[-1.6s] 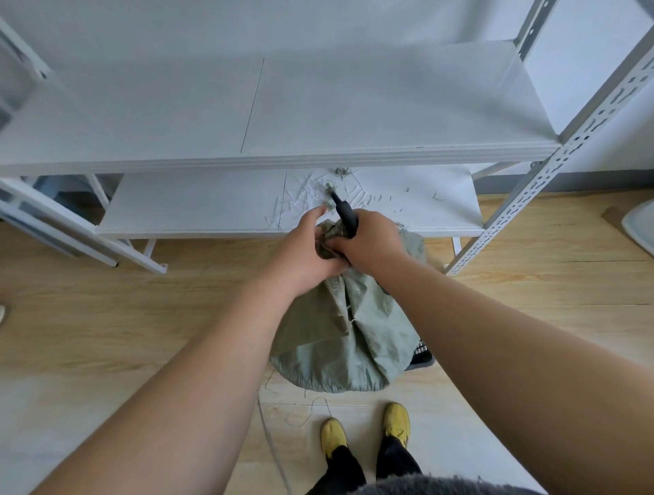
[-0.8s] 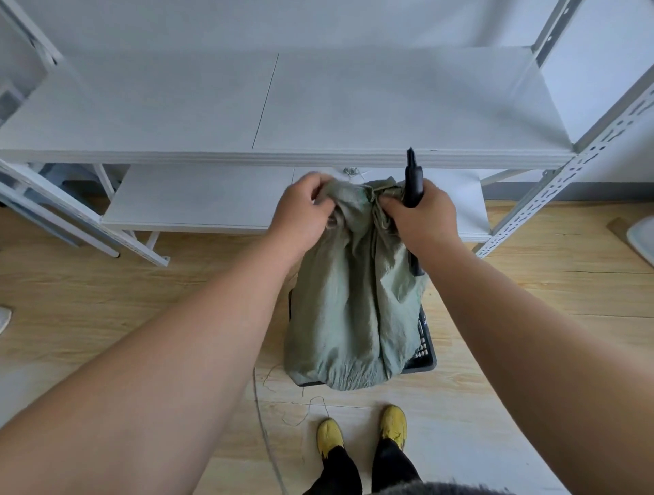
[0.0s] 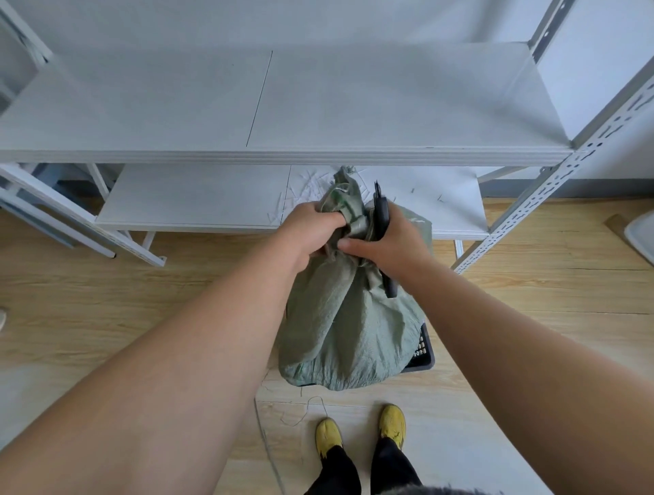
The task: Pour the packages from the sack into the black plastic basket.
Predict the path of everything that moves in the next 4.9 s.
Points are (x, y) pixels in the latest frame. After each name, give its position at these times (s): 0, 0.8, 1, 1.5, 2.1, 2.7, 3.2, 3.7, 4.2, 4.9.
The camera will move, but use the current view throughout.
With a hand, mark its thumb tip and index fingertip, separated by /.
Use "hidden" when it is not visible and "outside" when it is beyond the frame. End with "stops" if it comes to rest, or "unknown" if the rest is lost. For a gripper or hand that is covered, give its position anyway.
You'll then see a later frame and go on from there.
green woven sack: (349, 301) (342, 289) (344, 301) (351, 291) (352, 280) (357, 268) (357, 247) (359, 219) (356, 223) (353, 193)
black utility knife: (383, 235) (399, 207) (386, 213) (375, 239) (394, 212) (391, 217) (396, 227) (406, 206) (400, 202) (410, 171)
left hand: (346, 221)/(346, 217) (295, 218)/(302, 201) (358, 251)/(353, 208) (356, 211)/(344, 220) (355, 271)/(334, 238) (351, 240)/(348, 242) (371, 223)/(358, 226) (366, 198)/(355, 196) (368, 240)/(348, 223) (363, 161)/(350, 152)
right hand: (335, 242)/(360, 214) (369, 203)/(380, 206) (352, 195)/(361, 202) (332, 261)/(370, 209) (360, 202)/(371, 205) (341, 187)/(358, 201) (362, 214)/(371, 210) (368, 182)/(376, 186) (360, 180)/(372, 190) (372, 146)/(391, 157)

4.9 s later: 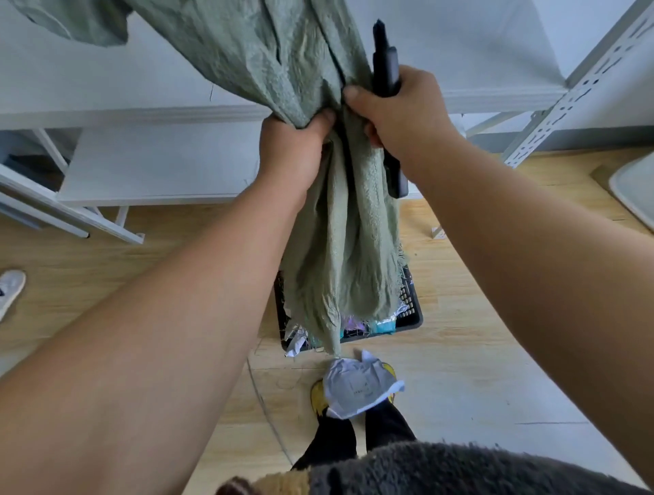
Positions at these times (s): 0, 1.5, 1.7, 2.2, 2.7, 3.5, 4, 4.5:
green woven sack: (327, 143) (298, 139) (302, 140) (305, 153) (311, 156) (314, 159) (275, 182) (319, 192)
black utility knife: (389, 112) (357, 142) (358, 130) (358, 136) (365, 121) (371, 121) (376, 163) (406, 173)
left hand: (335, 103)/(321, 95) (311, 182)/(311, 174) (312, 175)/(313, 173) (315, 172)/(311, 179) (313, 173)/(310, 185) (342, 213)/(311, 188) (310, 174)/(300, 169) (313, 167)/(294, 167)
right hand: (344, 83)/(368, 95) (318, 128)/(335, 132) (320, 121)/(333, 115) (321, 114)/(331, 108) (322, 109)/(334, 107) (329, 116)/(340, 111) (320, 162)/(341, 118) (378, 175)/(385, 170)

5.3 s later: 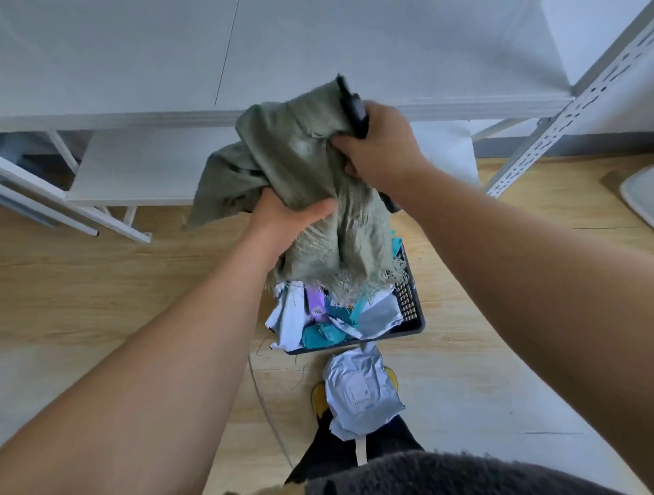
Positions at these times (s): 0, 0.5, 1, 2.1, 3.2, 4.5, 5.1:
green woven sack: (312, 189) (308, 222) (310, 217) (325, 258) (328, 262) (343, 266) (335, 259)
black utility knife: (366, 141) (389, 189) (369, 260) (372, 249) (396, 256) (400, 268) (403, 261)
large teal package with white labels: hidden hidden hidden (365, 312) (365, 312) (394, 296) (374, 308)
left hand: (337, 200)/(309, 187) (292, 210)/(281, 209) (292, 202)/(279, 207) (343, 261)/(307, 250) (376, 261)/(375, 235) (383, 283)/(381, 275) (365, 284)/(368, 283)
right hand: (335, 138)/(346, 136) (349, 175)/(353, 166) (343, 259)/(348, 241) (356, 245)/(347, 237) (378, 251)/(382, 249) (388, 256)/(391, 261) (395, 254)/(395, 254)

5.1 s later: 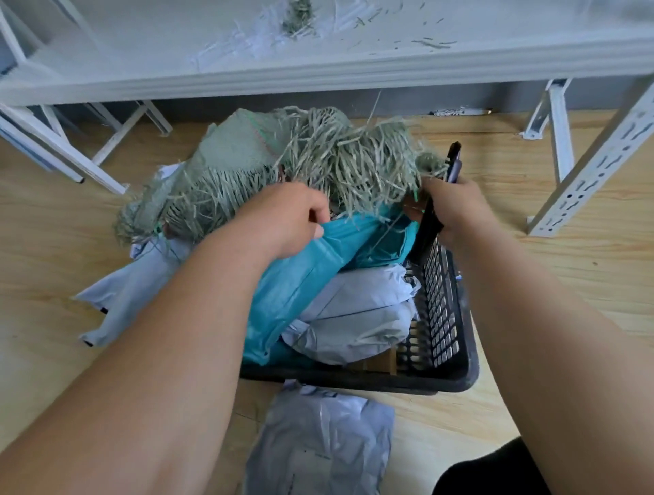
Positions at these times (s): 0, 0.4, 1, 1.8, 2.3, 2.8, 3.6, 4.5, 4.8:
green woven sack: (271, 168) (280, 180) (272, 182) (263, 193) (246, 180) (203, 178) (184, 177) (213, 177) (211, 180)
black utility knife: (437, 199) (438, 138) (402, 120) (410, 143) (401, 142) (362, 212) (363, 161) (386, 153) (389, 218)
large teal package with white labels: (312, 270) (355, 286) (420, 247) (405, 281) stops
left hand: (324, 228)/(331, 225) (349, 282)/(357, 278) (370, 222)/(385, 218) (376, 195)/(358, 180) (362, 168)/(346, 181) (254, 141)/(253, 128) (255, 137)/(206, 118) (325, 171)/(338, 176) (312, 157)/(331, 165)
right hand: (418, 180)/(418, 180) (429, 132)/(421, 131) (385, 103)/(384, 113) (391, 124)/(381, 134) (358, 147)/(365, 145) (317, 208)/(329, 201) (330, 153)/(331, 160) (336, 139)/(352, 144) (370, 195)/(363, 202)

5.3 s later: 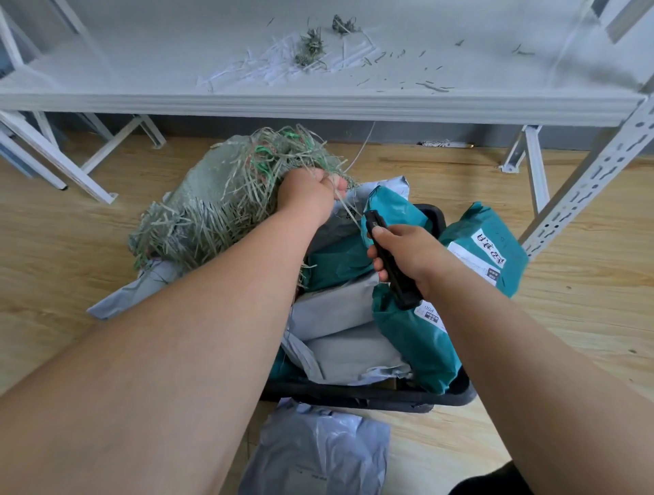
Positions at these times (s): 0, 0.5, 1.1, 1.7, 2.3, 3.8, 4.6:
green woven sack: (230, 194) (228, 195) (226, 193) (226, 199) (233, 202) (256, 209) (242, 212)
black utility knife: (391, 260) (384, 254) (379, 252) (361, 281) (470, 223) (472, 194) (412, 258)
large teal package with white labels: (450, 296) (450, 296) (450, 296) (450, 296) (486, 329) (472, 264) (415, 300)
thin loose sack strand: (347, 207) (351, 207) (347, 204) (328, 219) hidden hidden hidden
left hand: (333, 173)/(347, 184) (335, 179)/(350, 187) (333, 177)/(348, 186) (314, 183)/(324, 188) (332, 195)/(336, 205) (385, 204)/(396, 203) (342, 237)/(343, 216)
right hand: (374, 228)/(369, 242) (368, 243)/(361, 238) (365, 231)/(357, 235) (344, 252)/(352, 256) (435, 252)/(480, 237) (462, 224)/(461, 211) (402, 280)/(399, 273)

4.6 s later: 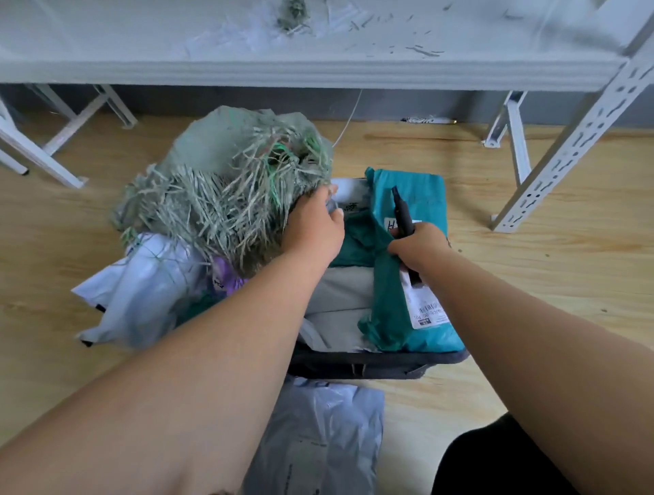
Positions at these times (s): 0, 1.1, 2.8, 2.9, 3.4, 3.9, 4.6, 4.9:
green woven sack: (230, 184) (240, 190) (100, 189) (107, 204) (108, 247) stops
black utility knife: (405, 227) (386, 232) (155, 168) (156, 186) (171, 180) (242, 201) (286, 258) (278, 279)
large teal package with white labels: (411, 265) (398, 244) stops
thin loose sack strand: hidden hidden hidden hidden hidden (226, 255) (224, 254) (224, 239)
left hand: (335, 206)/(335, 185) (362, 247)/(361, 241) (16, 189)/(15, 185) (57, 210)/(48, 209) (141, 217)/(157, 186) (150, 205)/(171, 209) (212, 182)/(222, 206) (217, 180)/(226, 205)
right hand: (395, 248)/(392, 242) (366, 248)/(369, 257) (132, 192)/(148, 175) (135, 212)/(153, 196) (144, 212)/(154, 194) (216, 214)/(225, 211) (260, 231)/(257, 263) (246, 257)/(246, 291)

